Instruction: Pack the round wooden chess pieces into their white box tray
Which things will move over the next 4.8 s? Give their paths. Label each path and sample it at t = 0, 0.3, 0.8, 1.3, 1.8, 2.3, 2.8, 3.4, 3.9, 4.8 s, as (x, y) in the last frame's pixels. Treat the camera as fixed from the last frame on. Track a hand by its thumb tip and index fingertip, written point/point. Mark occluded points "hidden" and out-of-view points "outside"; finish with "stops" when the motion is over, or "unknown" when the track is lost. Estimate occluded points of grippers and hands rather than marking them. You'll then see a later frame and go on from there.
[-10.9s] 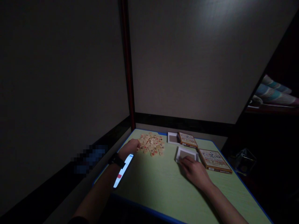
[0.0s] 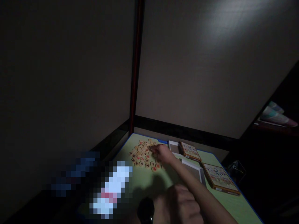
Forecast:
left hand: (186, 194)/(187, 205) (145, 146)/(144, 148) (139, 154)/(141, 155) (130, 145)/(133, 144) (128, 150)/(130, 150) (130, 150)/(133, 149) (132, 150)/(137, 148) (135, 148)/(137, 148) (133, 148)/(136, 149) (137, 154)/(138, 154)
right hand: (159, 154)/(156, 156) (164, 163)/(161, 161) (163, 170)/(159, 165) (163, 170)/(159, 165) (164, 171)/(159, 167) (164, 170)/(160, 167) (165, 172)/(160, 167) (165, 172)/(160, 168) (164, 171)/(159, 169) (166, 171)/(161, 173)

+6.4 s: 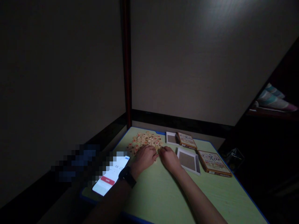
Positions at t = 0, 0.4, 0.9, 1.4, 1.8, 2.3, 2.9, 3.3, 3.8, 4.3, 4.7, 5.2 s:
left hand: (157, 155)/(157, 157) (153, 154)/(154, 156) (152, 153)/(156, 153) (151, 153)/(155, 153) (151, 152)/(152, 153) (158, 165)/(156, 166) (164, 174)/(161, 172) (168, 175)/(165, 174) (166, 174)/(163, 174) (165, 173)/(162, 172) (166, 176)/(164, 175) (167, 175)/(164, 175)
right hand: (162, 153)/(160, 154) (162, 153)/(157, 153) (160, 150)/(155, 150) (160, 152)/(154, 151) (160, 155)/(155, 157) (156, 144)/(154, 145) (155, 147)/(153, 147) (163, 152)/(159, 153) (158, 149)/(154, 151) (161, 146)/(160, 145) (163, 142)/(161, 144) (163, 144)/(160, 143)

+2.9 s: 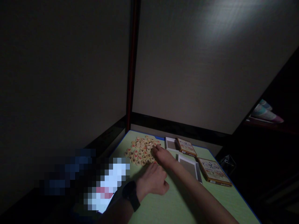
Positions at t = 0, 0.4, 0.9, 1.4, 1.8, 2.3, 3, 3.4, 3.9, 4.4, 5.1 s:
left hand: (165, 184)/(162, 181) (169, 185)/(166, 183) (167, 184)/(164, 183) (166, 183)/(163, 181) (168, 186)/(165, 184) (168, 186)/(165, 184) (171, 192)/(167, 189) stops
right hand: (155, 154)/(152, 153) (163, 159)/(159, 159) (158, 156)/(154, 158) (161, 152)/(159, 152) (163, 148)/(161, 150) (163, 150)/(160, 149) (161, 159)/(158, 163) (152, 151)/(150, 152) (161, 156)/(159, 155) (155, 152)/(152, 154) (152, 151)/(148, 153)

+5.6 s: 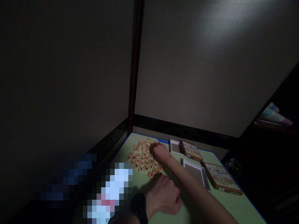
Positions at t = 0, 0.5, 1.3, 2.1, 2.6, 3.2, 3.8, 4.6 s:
right hand: (154, 151)/(151, 151) (157, 154)/(153, 155) (158, 151)/(159, 150) (166, 152)/(165, 153) (161, 154)/(157, 154) (160, 150)/(157, 152) (160, 152)/(154, 149) (157, 150)/(156, 149)

